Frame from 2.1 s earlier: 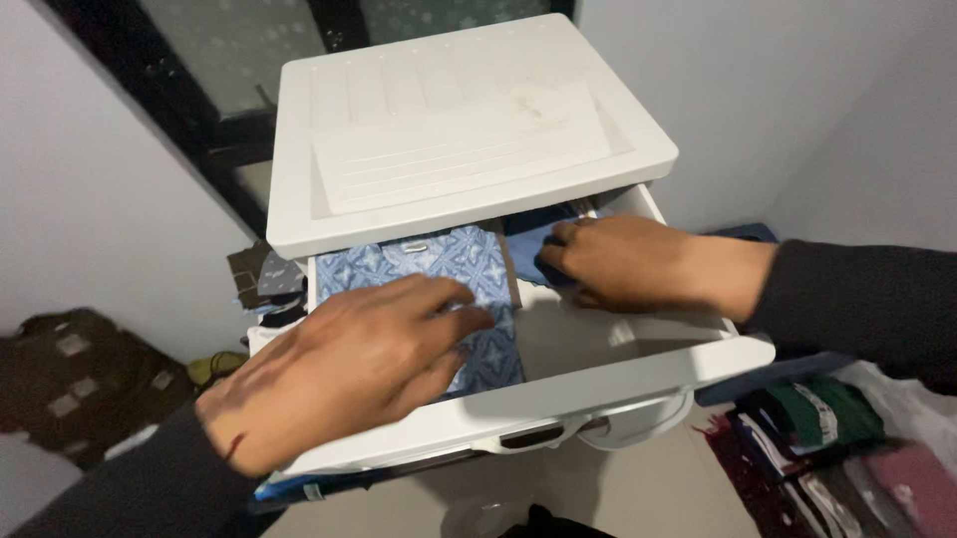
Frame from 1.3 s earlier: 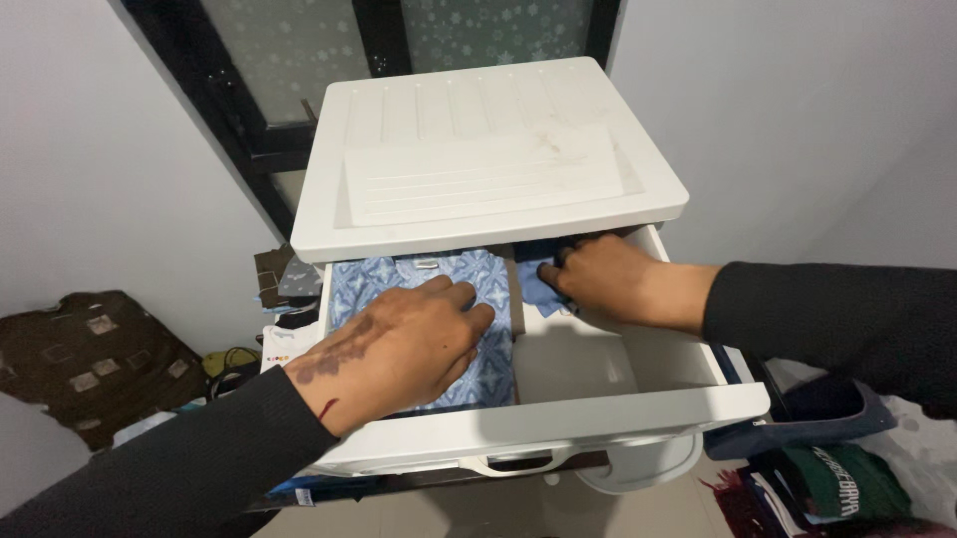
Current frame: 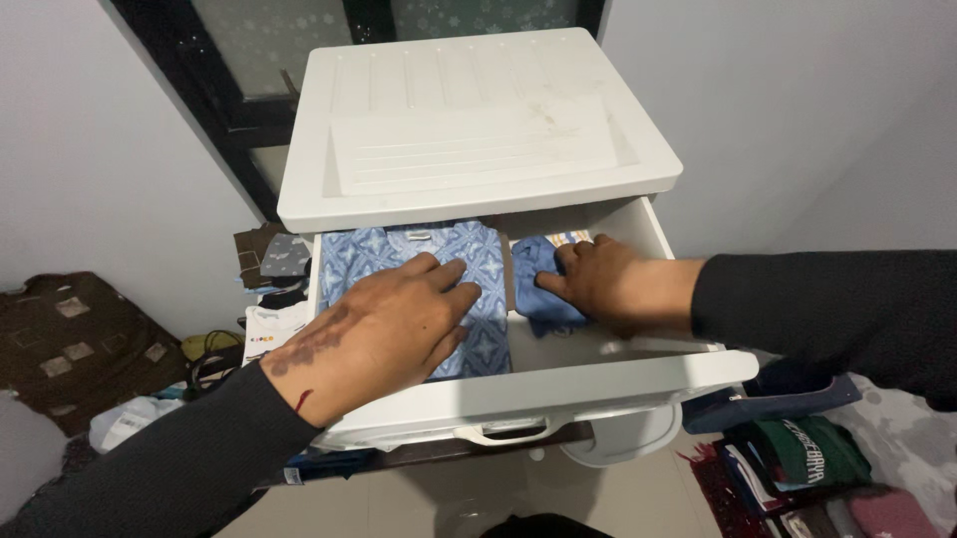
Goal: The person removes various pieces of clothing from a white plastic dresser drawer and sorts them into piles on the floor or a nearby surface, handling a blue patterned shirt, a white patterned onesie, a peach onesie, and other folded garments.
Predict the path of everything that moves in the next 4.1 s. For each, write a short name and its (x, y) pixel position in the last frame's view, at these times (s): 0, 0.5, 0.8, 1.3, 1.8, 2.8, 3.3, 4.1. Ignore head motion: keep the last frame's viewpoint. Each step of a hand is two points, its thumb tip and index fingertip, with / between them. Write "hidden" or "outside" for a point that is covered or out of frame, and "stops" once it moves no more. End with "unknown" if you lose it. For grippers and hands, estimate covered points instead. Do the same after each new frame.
small plain blue garment: (541, 281) (536, 287) (558, 234) (516, 412) outside (386, 537) (398, 537) outside
small striped garment: (568, 241) (549, 320) (578, 289) (417, 454) (322, 529) hidden hidden outside
left hand: (460, 333)/(457, 307) (456, 329)/(462, 296) (447, 330)/(458, 284) outside/(489, 489) outside/(354, 506) outside/(374, 511) outside/(394, 519) outside/(377, 514)
right hand: (619, 320)/(543, 278) (574, 307)/(539, 285) (593, 282)/(556, 250) (547, 488)/(519, 424) outside (425, 516)/(417, 495) (431, 522)/(425, 488) (425, 511)/(418, 491)

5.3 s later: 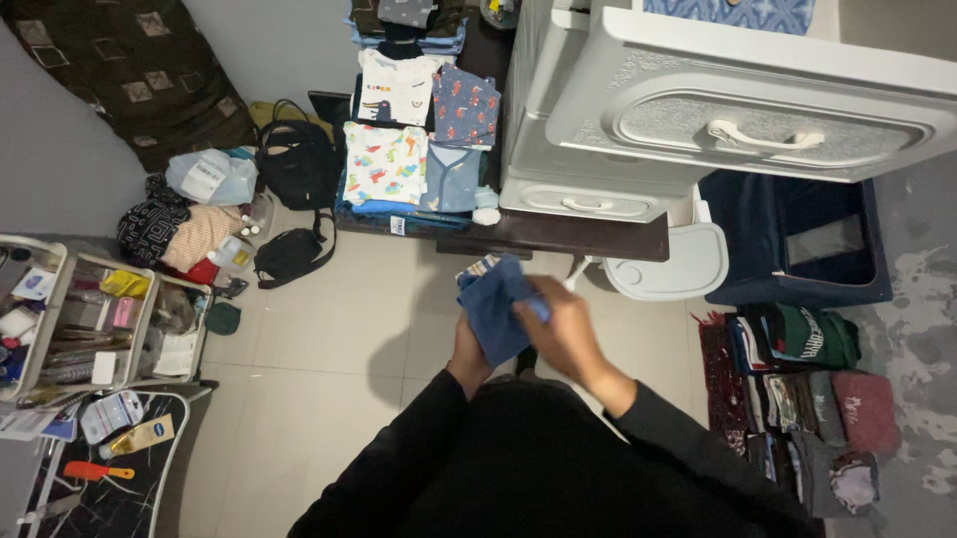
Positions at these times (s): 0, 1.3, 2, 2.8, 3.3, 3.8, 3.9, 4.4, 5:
small plain blue garment: (501, 308) (480, 323) (406, 198) (309, 118) (335, 21) outside outside outside outside
small striped garment: (478, 271) (444, 287) (361, 225) (288, 148) (279, 99) (299, 56) (303, 52) (314, 10) outside
left hand: (472, 296)/(505, 286) (446, 306)/(473, 301) (328, 225)/(369, 212) (272, 148)/(295, 145) (267, 93)/(286, 93) (288, 53)/(303, 54) (293, 47)/(309, 48) (315, 9)/(319, 9) outside/(322, 0)
right hand: (516, 304)/(522, 277) (482, 325)/(470, 308) (416, 205)/(414, 197) (336, 131)/(336, 126) (357, 38)/(358, 33) outside outside outside outside

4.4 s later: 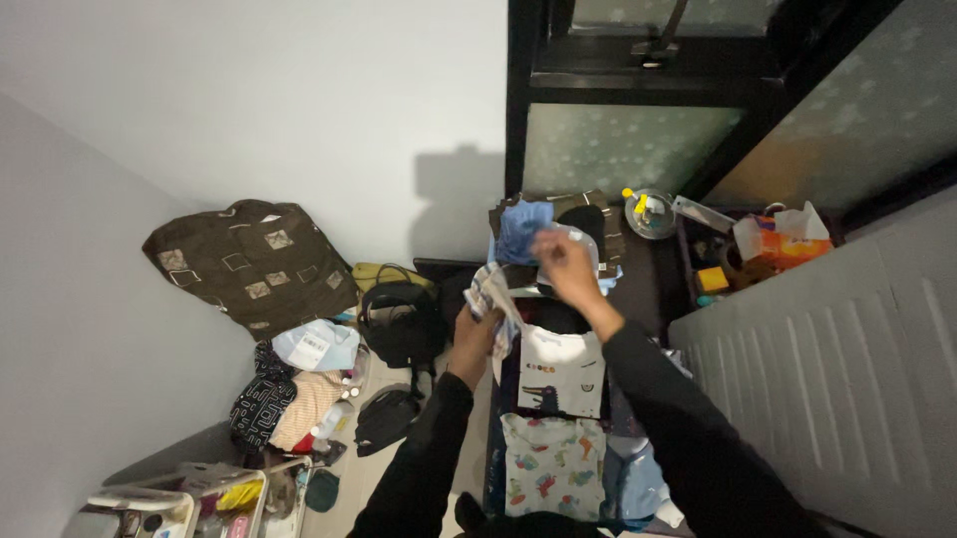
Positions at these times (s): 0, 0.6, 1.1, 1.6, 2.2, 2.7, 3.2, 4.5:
small striped garment: (493, 303) (531, 298) (516, 312) (508, 328) (516, 324) (533, 317) (517, 221) (520, 234)
left hand: (499, 309)/(497, 296) (499, 296)/(507, 297) (491, 298)/(502, 307) (473, 314)/(477, 315) (511, 336)/(501, 336) (486, 363)/(492, 349) (548, 508)/(537, 510) outside
right hand: (536, 243)/(537, 234) (556, 287)/(547, 291) (551, 308)/(551, 289) (541, 335)/(530, 328) (522, 339)/(525, 348) (538, 315)/(531, 308) (526, 222)/(522, 219) (505, 226)/(500, 225)

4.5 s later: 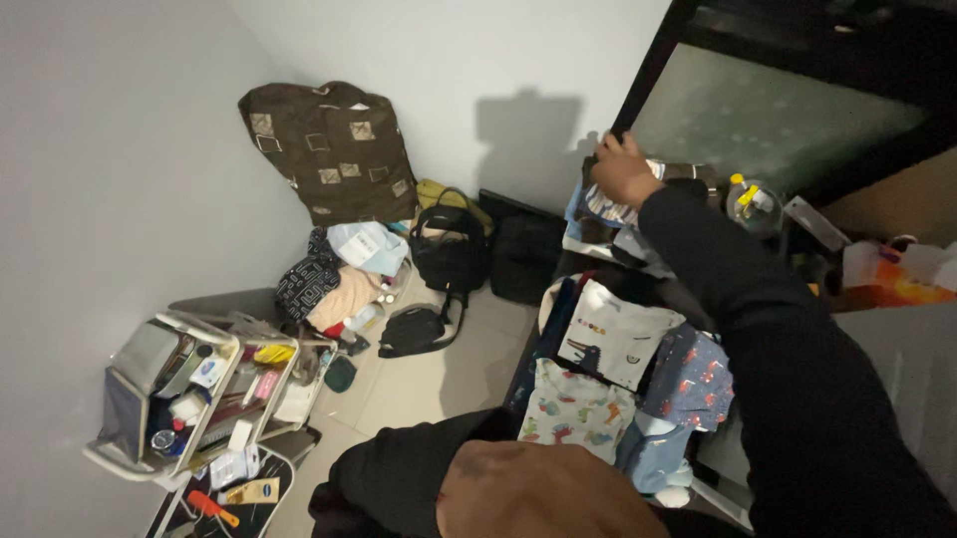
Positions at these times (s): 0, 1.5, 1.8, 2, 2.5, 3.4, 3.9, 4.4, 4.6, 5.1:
small striped garment: (610, 200) (665, 199) stops
left hand: (547, 451)/(523, 450) outside outside outside unknown
right hand: (606, 184)/(601, 182) outside outside outside outside outside outside unknown

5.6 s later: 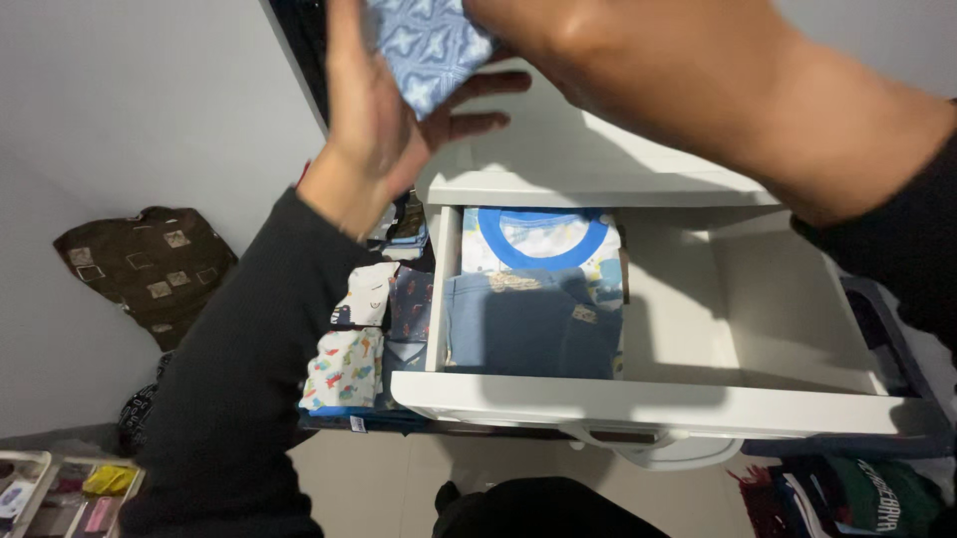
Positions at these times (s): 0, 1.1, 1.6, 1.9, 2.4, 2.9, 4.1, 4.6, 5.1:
blue patterned button shirt: (426, 45) (530, 133) stops
folded denim-blue shorts: (531, 324) (531, 324) (541, 326) (551, 324) (597, 310) outside (389, 368) (396, 363) (378, 347)
left hand: outside/(499, 15) (490, 304)/(516, 275) (494, 320)/(516, 287) (506, 322)/(517, 279) (537, 342)/(524, 267) outside/(310, 525) (348, 410)/(344, 381) (349, 392)/(351, 359) (323, 379)/(335, 350)
right hand: (521, 24)/(509, 18) (580, 327)/(582, 275) (559, 354)/(555, 284) (573, 334)/(543, 288) (649, 305)/(608, 225) outside/(500, 444) (403, 371)/(404, 364) (408, 364)/(411, 353) (383, 348)/(415, 327)

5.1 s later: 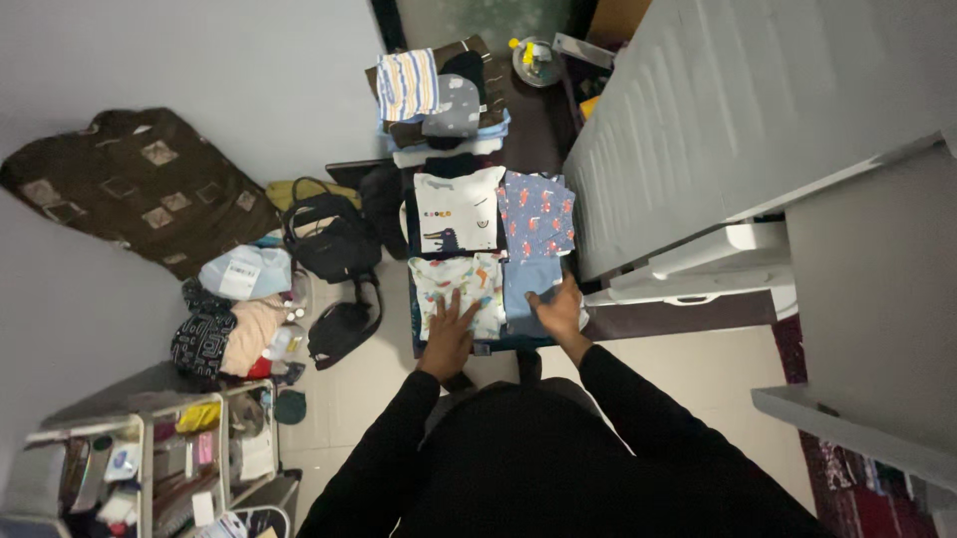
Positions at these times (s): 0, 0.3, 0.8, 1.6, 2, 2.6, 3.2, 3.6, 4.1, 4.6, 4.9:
folded denim-blue shorts: (531, 294) (526, 297) (523, 298) (529, 231) (533, 304) (529, 297) (532, 298) (543, 303) stops
left hand: (469, 336)/(478, 302) (465, 335)/(474, 303) (461, 335)/(471, 303) (464, 333)/(475, 302) (463, 335)/(475, 302) (465, 335)/(476, 302) (476, 342)/(479, 306) (513, 350)/(510, 321) (560, 373)/(560, 345) (643, 389)/(651, 372) (879, 471)/(894, 455)
right hand: (530, 293)/(565, 265) (526, 294)/(550, 290) (521, 301)/(548, 275) (544, 235)/(546, 205) (548, 308)/(552, 279) (542, 301)/(542, 295) (542, 305)/(560, 289) (562, 333)/(580, 291) (618, 403)/(605, 376) outside outside

